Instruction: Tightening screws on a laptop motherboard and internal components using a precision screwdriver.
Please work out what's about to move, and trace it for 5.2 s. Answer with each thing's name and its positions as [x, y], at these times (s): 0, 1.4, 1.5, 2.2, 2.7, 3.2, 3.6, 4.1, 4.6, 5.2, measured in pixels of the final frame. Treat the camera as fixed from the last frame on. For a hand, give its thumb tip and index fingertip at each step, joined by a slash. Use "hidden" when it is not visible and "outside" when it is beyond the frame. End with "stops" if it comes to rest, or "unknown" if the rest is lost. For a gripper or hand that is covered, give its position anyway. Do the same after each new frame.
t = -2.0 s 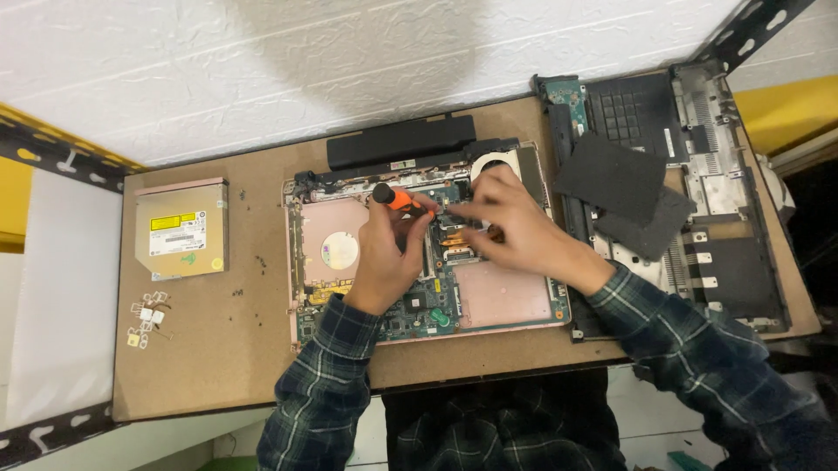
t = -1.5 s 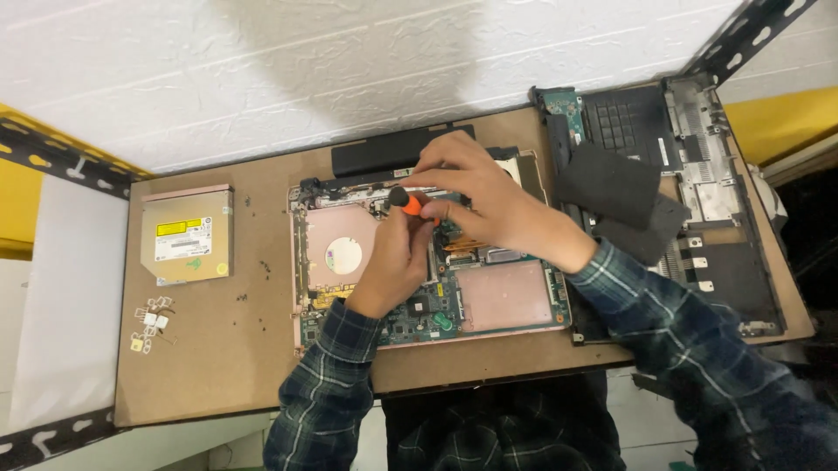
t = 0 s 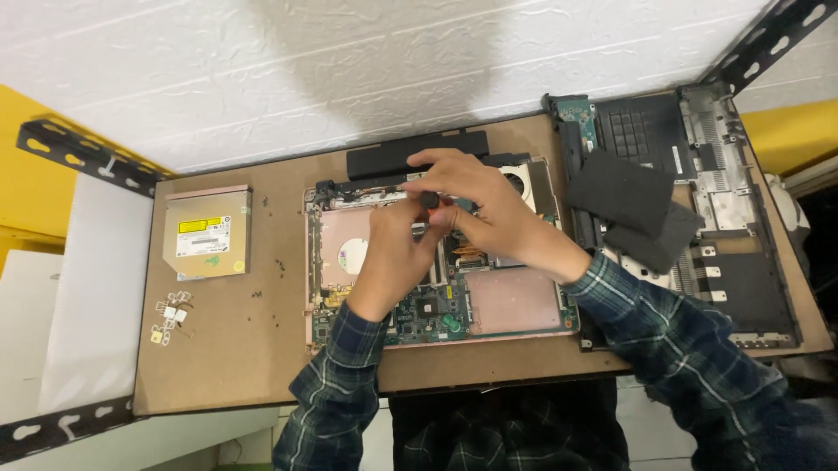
orange and black precision screwdriver: [436, 208] [434, 204] [429, 203] [431, 199] [438, 202] [435, 205] [427, 194] [435, 198] [434, 205] [443, 186]
right hand: [424, 216]/[406, 196] [425, 218]/[416, 195] [422, 211]/[407, 197] [423, 206]/[421, 189] [431, 199]/[425, 179] [417, 214]/[422, 188] [419, 204]/[401, 189] [416, 219]/[426, 189] [418, 217]/[412, 190] [421, 209]/[422, 177]

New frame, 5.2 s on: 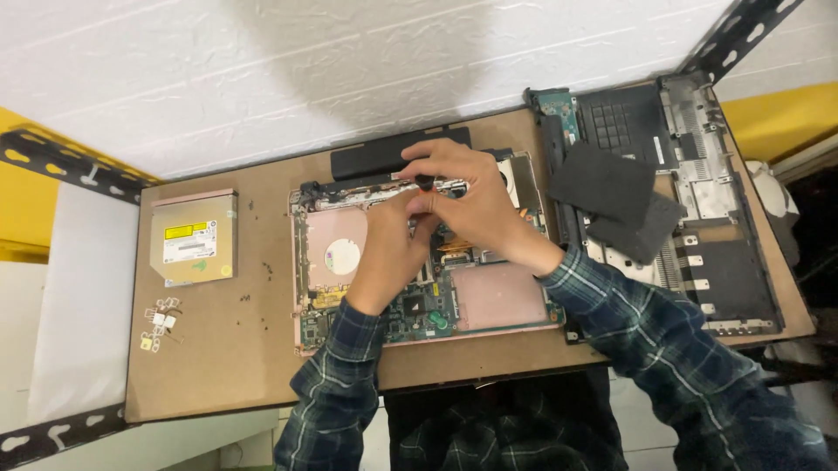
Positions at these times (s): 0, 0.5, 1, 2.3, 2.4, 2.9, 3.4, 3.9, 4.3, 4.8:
orange and black precision screwdriver: [424, 186] [418, 195] [424, 195] [314, 200] [314, 203] [312, 205] [311, 207] [310, 209] [312, 209] [302, 210]
left hand: [436, 214]/[437, 210] [437, 218]/[438, 210] [441, 216]/[443, 201] [337, 197]/[320, 178] [335, 200]/[317, 181] [339, 204]/[322, 184] [336, 205]/[321, 186] [337, 206]/[321, 187] [338, 206]/[322, 187] [329, 209]/[316, 189]
right hand: [401, 209]/[401, 177] [404, 205]/[396, 190] [409, 203]/[389, 187] [448, 247]/[447, 231] [445, 252]/[441, 235] [442, 248]/[440, 231] [442, 238]/[439, 227] [449, 262]/[449, 239] stops

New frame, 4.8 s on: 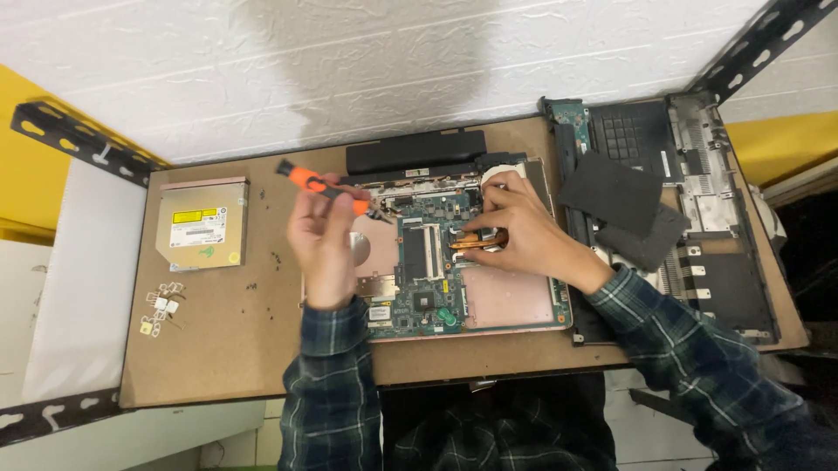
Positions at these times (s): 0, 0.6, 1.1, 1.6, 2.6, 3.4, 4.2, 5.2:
orange and black precision screwdriver: [335, 191] [200, 306] [239, 348] [248, 358] [275, 392] stops
left hand: [350, 196]/[338, 176] [223, 301]/[213, 317] [250, 349]/[250, 334] [259, 358]/[258, 339] [381, 263]/[380, 258] [466, 221]/[468, 192] [474, 224]/[484, 219] [474, 226]/[472, 227]
right hand: [466, 256]/[467, 233] [470, 248]/[466, 218] [477, 234]/[472, 218] [478, 232]/[476, 219] [496, 216]/[493, 212] [485, 249]/[488, 229] [489, 245]/[489, 225] [496, 227]/[497, 216]

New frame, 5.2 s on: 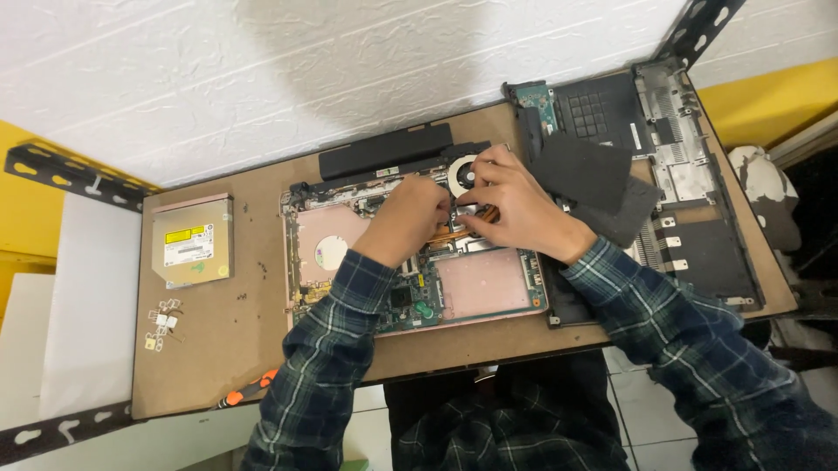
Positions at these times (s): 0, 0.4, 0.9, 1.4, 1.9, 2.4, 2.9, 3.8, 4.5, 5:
orange and black precision screwdriver: [250, 390] [250, 390] [250, 390] [250, 390] [256, 384] [127, 380] [372, 167] [399, 184] [395, 185] [381, 183]
left hand: [445, 217]/[444, 219] [444, 219]/[448, 214] [443, 210]/[447, 211] [366, 226]/[379, 212] [278, 386]/[271, 353] [141, 379]/[137, 368] [390, 178]/[356, 147] [417, 196]/[391, 171] [412, 194]/[386, 170] [402, 192]/[371, 168]
right hand: [460, 216]/[460, 206] [462, 216]/[461, 210] [461, 212]/[461, 209] [459, 213]/[459, 210] [454, 219]/[441, 208] [455, 214]/[444, 203] [458, 213]/[452, 212] stops

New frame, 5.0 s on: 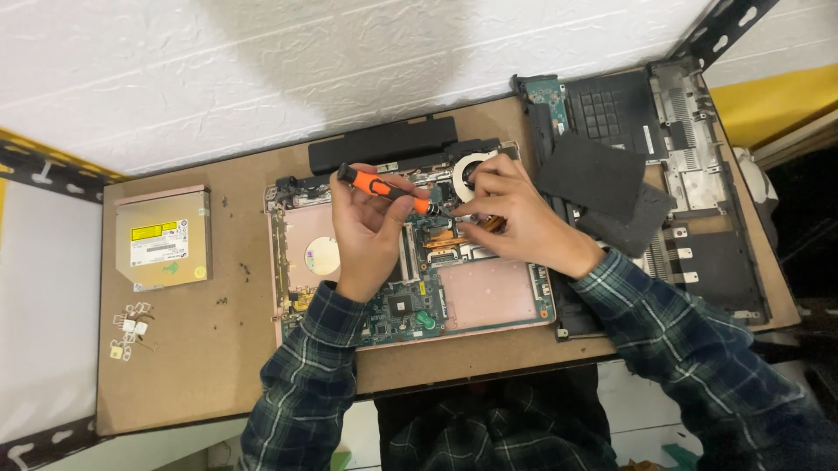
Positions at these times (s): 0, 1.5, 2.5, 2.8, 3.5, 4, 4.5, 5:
orange and black precision screwdriver: [394, 194] [409, 204] [408, 203] [409, 203] [412, 205] [417, 204] [424, 202] [433, 190]
left hand: [409, 197]/[374, 169] [433, 210]/[392, 185] [431, 211]/[396, 183] [432, 209]/[397, 184] [434, 211]/[401, 187] [438, 212]/[412, 183] [439, 211]/[439, 184] [454, 205]/[442, 197]
right hand: [459, 224]/[455, 218] [461, 217]/[461, 220] [465, 218]/[460, 213] [464, 219]/[461, 214] [464, 220]/[461, 215] [462, 214]/[460, 212] [426, 199]/[410, 173] [412, 207]/[415, 179]

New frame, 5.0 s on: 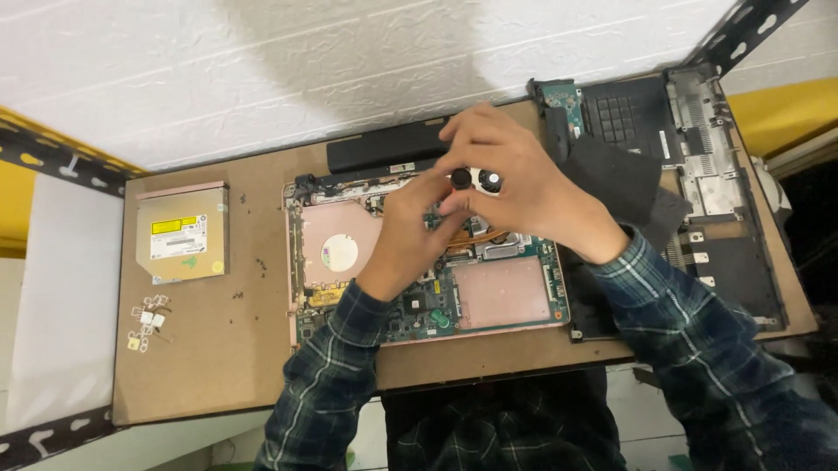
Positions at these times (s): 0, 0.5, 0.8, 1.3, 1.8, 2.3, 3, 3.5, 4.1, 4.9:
right hand: [434, 204]/[438, 176] [441, 200]/[426, 176] [445, 203]/[436, 180] [445, 200]/[442, 182] [450, 187]/[453, 171] [443, 188]/[445, 182] [447, 197]/[444, 178] [451, 196]/[445, 174] [444, 205]/[438, 188] [444, 208]/[436, 190]

